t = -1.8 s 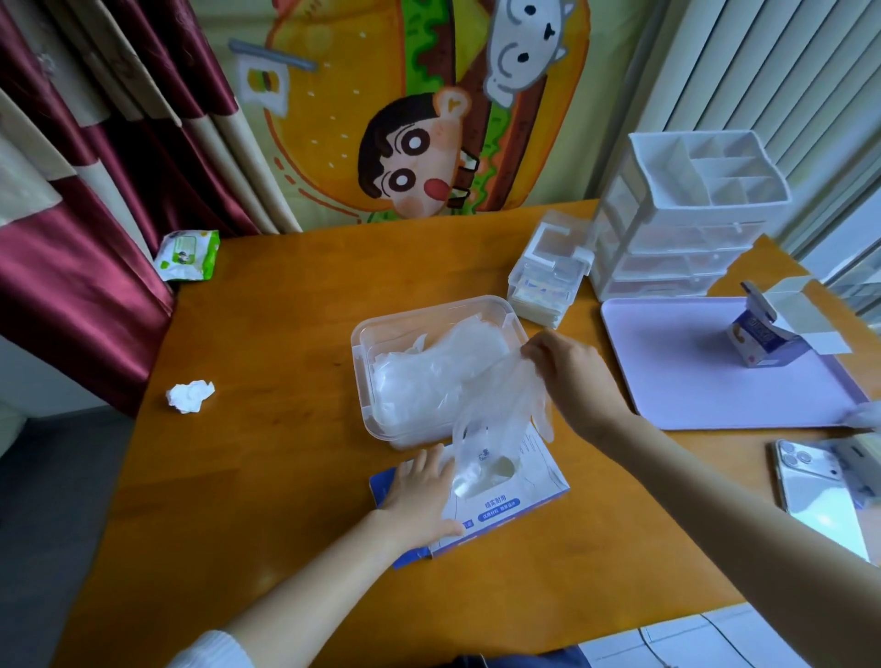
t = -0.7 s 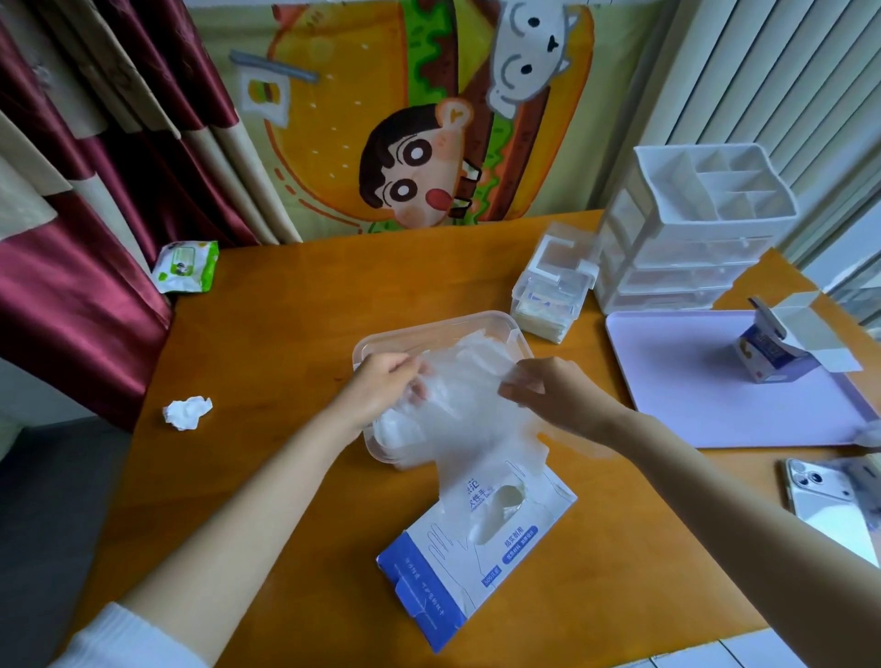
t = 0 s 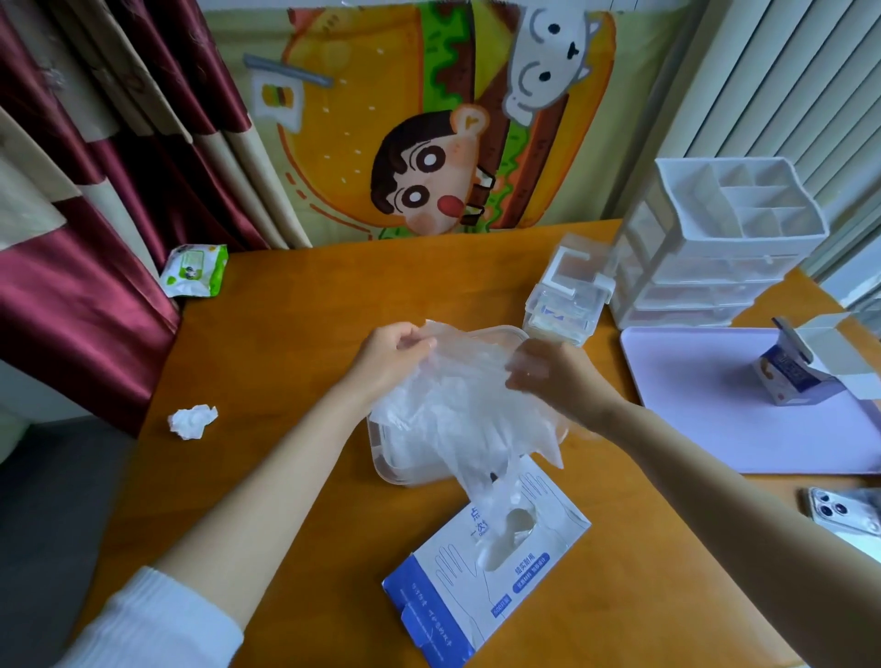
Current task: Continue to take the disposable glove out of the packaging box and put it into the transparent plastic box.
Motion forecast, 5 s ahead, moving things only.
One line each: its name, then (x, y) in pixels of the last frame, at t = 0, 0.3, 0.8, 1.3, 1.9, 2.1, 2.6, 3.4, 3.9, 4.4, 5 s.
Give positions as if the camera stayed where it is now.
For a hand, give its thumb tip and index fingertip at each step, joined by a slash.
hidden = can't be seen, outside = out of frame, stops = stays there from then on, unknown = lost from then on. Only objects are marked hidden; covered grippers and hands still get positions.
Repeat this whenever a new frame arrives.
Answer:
blue and white glove packaging box: (489, 558) (489, 558) (489, 558) (489, 558) (489, 558) (489, 558) (489, 558) (475, 516) stops
clear disposable glove: (471, 402) (465, 309) (451, 390) (457, 389) (454, 416) (457, 412) (463, 406) stops
clear disposable glove: hidden hidden hidden hidden hidden hidden hidden hidden hidden (479, 514) (500, 504)
left hand: (437, 338)/(436, 352) (428, 268)/(423, 273) (411, 418)/(414, 421) (424, 404)/(441, 389) (408, 445)/(432, 405) (408, 445)/(434, 406) (463, 384)/(470, 361) (469, 535)/(467, 483) (473, 546)/(466, 483) stops
right hand: (505, 380)/(509, 373) (536, 300)/(517, 291) (501, 401)/(467, 413) (452, 415)/(444, 402) (478, 441)/(465, 381) (479, 443)/(470, 388) (475, 391)/(470, 376) (519, 498)/(497, 462) (492, 515)/(469, 507) (492, 513)/(481, 508) (518, 480)/(515, 484)

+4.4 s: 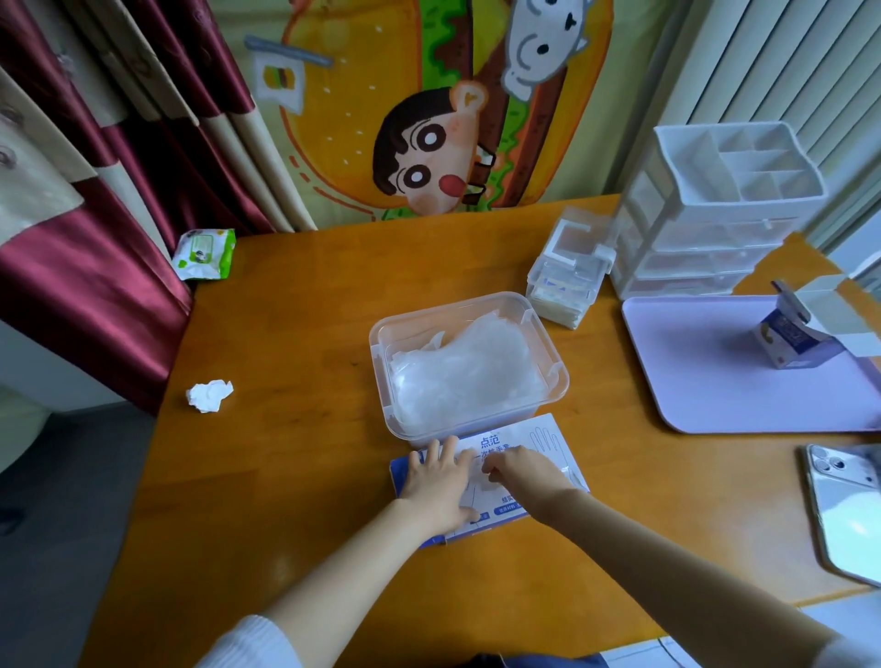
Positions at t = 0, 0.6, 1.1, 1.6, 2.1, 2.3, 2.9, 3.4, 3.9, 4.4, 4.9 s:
clear disposable glove: (486, 475) (505, 464) (498, 385) (507, 413) (494, 403) (486, 368) (460, 291) (457, 366) (460, 372) stops
left hand: (481, 506)/(476, 444) (481, 506)/(476, 445) (476, 507)/(475, 449) (503, 400)/(518, 352) (471, 336)/(469, 341) (432, 313)/(444, 331) (417, 306)/(414, 309) (411, 381)/(425, 378) (433, 386)/(442, 375) (428, 416)/(435, 367) (419, 409)/(432, 375)
right hand: (498, 473)/(488, 470) (523, 441)/(520, 445) (559, 330)/(560, 342) (503, 376)/(508, 385) (502, 376)/(508, 359) (516, 343)/(515, 346) (521, 294)/(500, 294) (501, 369)/(468, 371) (497, 378)/(466, 376) (479, 384)/(463, 346) (488, 391)/(467, 348)

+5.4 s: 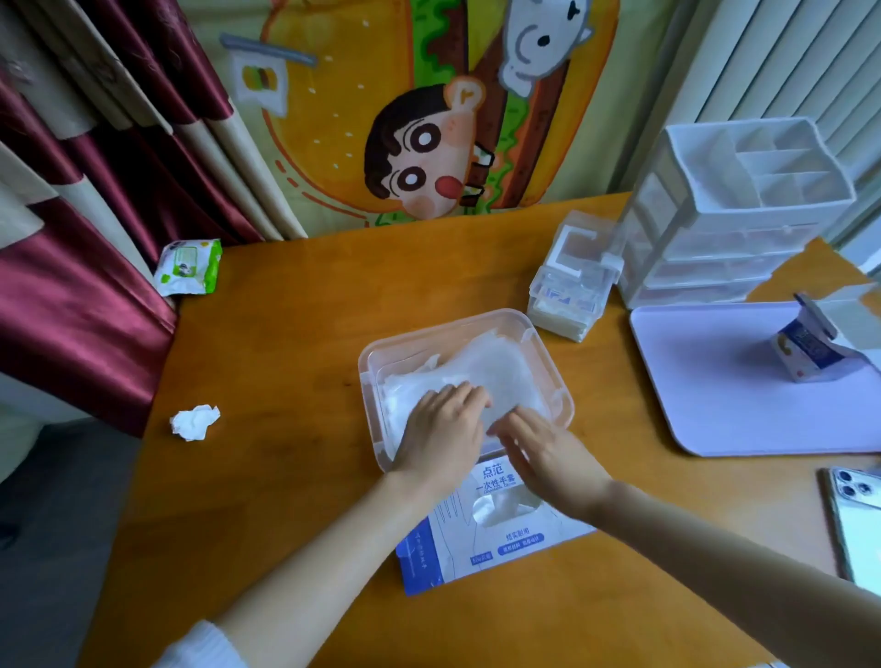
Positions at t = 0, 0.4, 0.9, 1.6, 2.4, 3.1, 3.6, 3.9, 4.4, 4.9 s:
clear disposable glove: hidden hidden (482, 500) (507, 492) (516, 431) (509, 480) (485, 448) (495, 417) (482, 385) (460, 336)
left hand: (473, 423)/(486, 411) (476, 515)/(476, 485) (478, 529)/(475, 475) (478, 530)/(474, 474) (476, 532)/(476, 478) (503, 426)/(512, 398) (455, 404)/(452, 391) (471, 440)/(458, 361) (453, 320)/(453, 331) (432, 367)/(429, 372)
right hand: (502, 437)/(489, 435) (518, 507)/(491, 486) (487, 500)/(501, 509) (527, 466)/(523, 463) (563, 373)/(550, 381) (504, 424)/(510, 448) (516, 416)/(514, 389) (518, 373)/(510, 383) (498, 356)/(501, 345) (479, 389)/(488, 369)

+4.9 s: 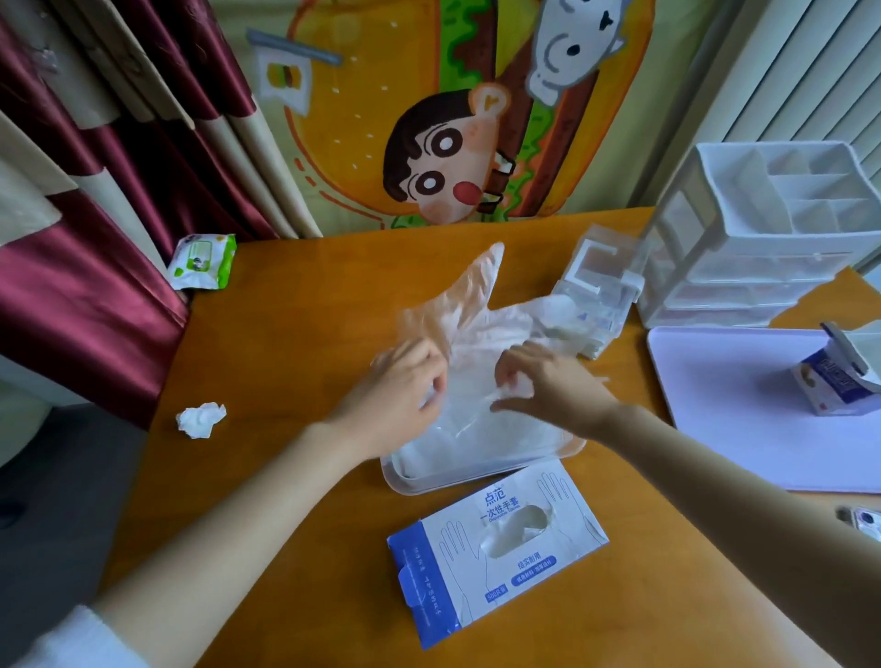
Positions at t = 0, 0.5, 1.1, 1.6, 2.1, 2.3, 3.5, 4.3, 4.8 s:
clear disposable glove: (475, 351) (455, 384) (471, 407) (469, 418) (470, 407) (474, 406) (474, 406) (474, 406) hidden
clear disposable glove: hidden hidden hidden hidden hidden hidden (498, 538) (509, 531) (537, 469)
left hand: (445, 383)/(442, 388) (417, 419)/(424, 418) (449, 420)/(459, 391) (423, 452)/(446, 398) (428, 429)/(433, 398) (457, 408)/(470, 380) (493, 579)/(485, 498) (490, 578)/(485, 494) (490, 580)/(487, 501)
right hand: (492, 407)/(503, 387) (465, 440)/(463, 415) (475, 428)/(459, 404) (508, 435)/(479, 381) (498, 409)/(487, 390) (504, 405)/(489, 389) (517, 527)/(530, 548) (523, 494)/(519, 497) (588, 397)/(577, 402)

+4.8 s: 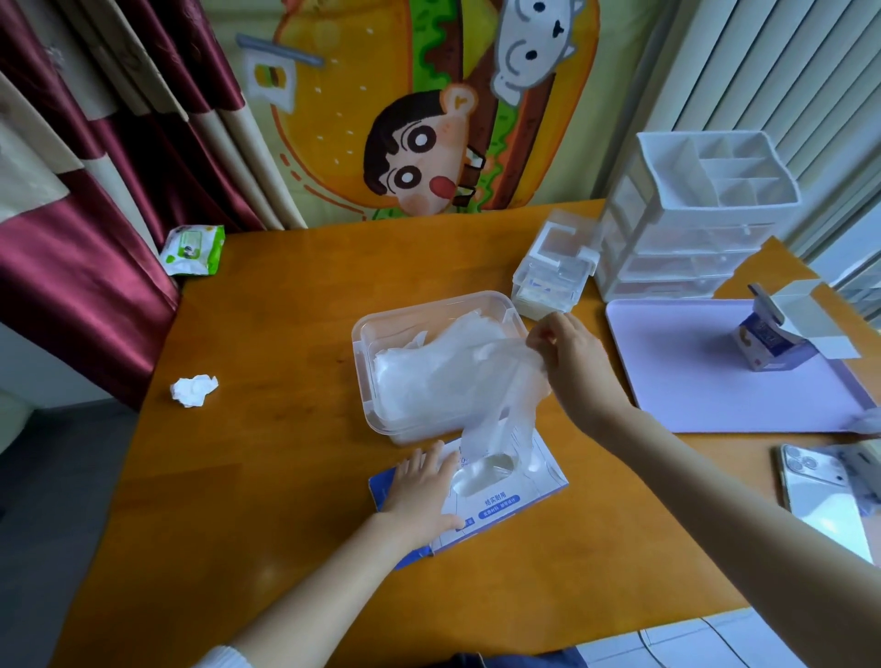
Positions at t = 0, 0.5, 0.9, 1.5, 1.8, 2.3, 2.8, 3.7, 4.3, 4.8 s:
clear disposable glove: (498, 399) (512, 434) (480, 411) (481, 375) (471, 251) (436, 304) (437, 356) (444, 382) (447, 371) (447, 371)
left hand: (464, 512)/(461, 447) (476, 409)/(476, 332) (462, 373)/(461, 363) (451, 336)/(452, 339) (445, 217)/(448, 214) (395, 339)/(395, 339) (385, 379)/(396, 374) (396, 417)/(417, 371) (409, 353)/(421, 331) (474, 459)/(476, 442)
right hand: (539, 335)/(530, 339) (494, 371)/(489, 378) (481, 419)/(493, 345) (490, 363)/(482, 345) (505, 240)/(497, 227) (466, 335)/(440, 322) (447, 396)/(429, 372) (480, 384)/(448, 353) (465, 339)/(451, 332) (496, 453)/(492, 456)

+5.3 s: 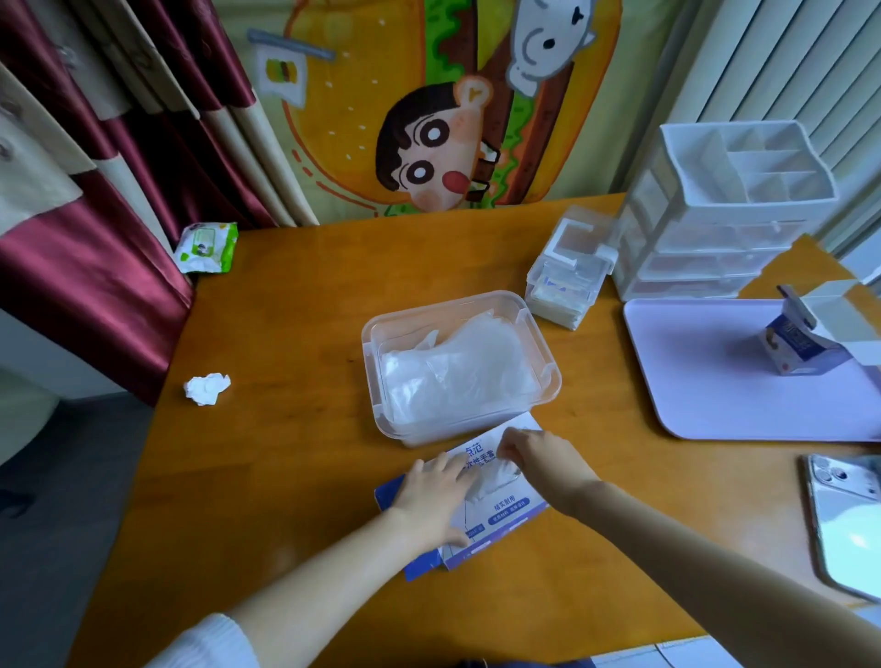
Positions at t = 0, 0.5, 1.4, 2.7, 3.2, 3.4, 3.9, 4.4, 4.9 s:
blue and white glove packaging box: (471, 494) (475, 492) (473, 491) (477, 501) (485, 495) (485, 496) (481, 510) stops
clear disposable glove: (494, 478) (490, 474) (492, 476) (502, 466) (518, 466) (528, 449) (531, 480) (508, 456) (492, 412)
left hand: (472, 531)/(480, 454) (472, 527)/(482, 456) (471, 527)/(479, 452) (494, 452)/(493, 461) (492, 478)/(483, 445) (480, 470)/(478, 437) (523, 461)/(507, 418) (488, 408)/(486, 410) (457, 349)/(453, 345)
right hand: (506, 440)/(501, 448) (515, 454)/(506, 460) (503, 440)/(498, 442) (514, 458)/(496, 415) (537, 415)/(524, 416) (556, 386)/(543, 387) (538, 421)/(526, 413) (515, 495)/(497, 476) (504, 469)/(494, 453)

